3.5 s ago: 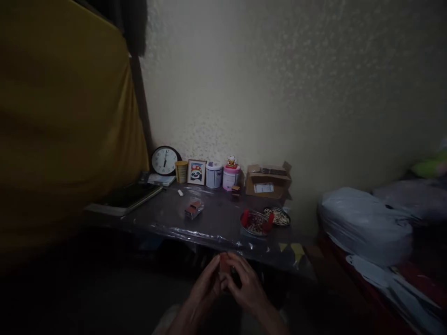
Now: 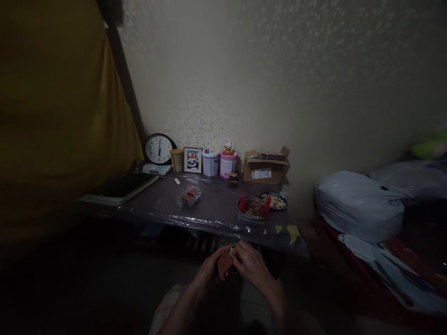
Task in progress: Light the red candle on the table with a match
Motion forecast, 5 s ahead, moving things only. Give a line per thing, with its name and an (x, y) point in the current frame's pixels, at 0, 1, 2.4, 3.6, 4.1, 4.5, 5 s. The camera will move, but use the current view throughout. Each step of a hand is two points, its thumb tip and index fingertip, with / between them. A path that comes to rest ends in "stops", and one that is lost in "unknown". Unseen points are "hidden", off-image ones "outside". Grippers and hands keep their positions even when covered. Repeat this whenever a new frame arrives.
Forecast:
small orange-brown matchbox: (224, 262) (224, 258) (219, 252) (217, 252) (222, 248) (226, 245) (226, 247)
left hand: (225, 252)/(232, 247) (223, 248)/(229, 243) (217, 242)/(222, 238) (214, 242)/(218, 243) (218, 240)/(223, 239) (226, 247)/(227, 239) (224, 246)/(228, 240)
right hand: (236, 255)/(234, 259) (239, 246)/(240, 249) (236, 244)/(230, 243) (219, 261)/(218, 249) (229, 253)/(225, 245) (232, 249)/(231, 243) (247, 235)/(242, 233)

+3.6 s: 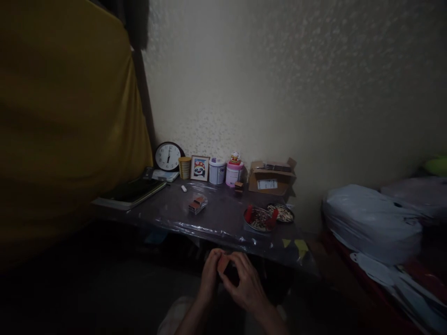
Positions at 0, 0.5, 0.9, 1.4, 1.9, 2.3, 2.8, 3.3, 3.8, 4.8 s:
small orange-brown matchbox: (223, 264) (229, 260) (233, 257) (232, 259) (231, 257) (232, 256) (236, 256) (233, 256) (236, 251) (237, 246)
left hand: (220, 253)/(224, 255) (224, 251)/(229, 251) (232, 259)/(233, 250) (230, 258)/(234, 252) (229, 256)/(231, 251) (231, 256)/(232, 251) (235, 257)/(234, 253) (232, 255)/(233, 253) (233, 251)/(235, 251) (235, 247)/(237, 246)
right hand: (225, 273)/(224, 261) (235, 265)/(232, 257) (239, 261)/(237, 254) (254, 247)/(249, 245) (252, 247)/(248, 245) (246, 252)/(243, 252) (248, 255)/(244, 254) (246, 256)/(242, 255) (249, 252)/(244, 252) (254, 249)/(248, 248)

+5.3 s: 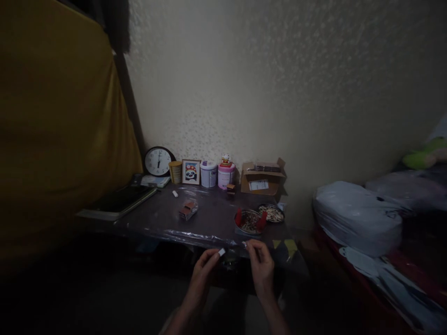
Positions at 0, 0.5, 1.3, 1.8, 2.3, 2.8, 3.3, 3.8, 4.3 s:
small orange-brown matchbox: (219, 254) (223, 255) (210, 261) stops
wooden matchstick: (247, 244) (236, 251) (248, 241) (248, 237) (248, 232) (245, 223) (246, 214) (244, 210) (242, 209)
left hand: (217, 254)/(220, 254) (221, 254)/(223, 253) (207, 260)/(212, 259) stops
right hand: (250, 246)/(249, 248) (241, 257)/(236, 254) (253, 243)/(250, 245) (255, 239)/(252, 242) (253, 234)/(252, 235) (251, 227)/(251, 228) (251, 216)/(250, 218) (248, 211)/(248, 213) (246, 210)/(246, 212)

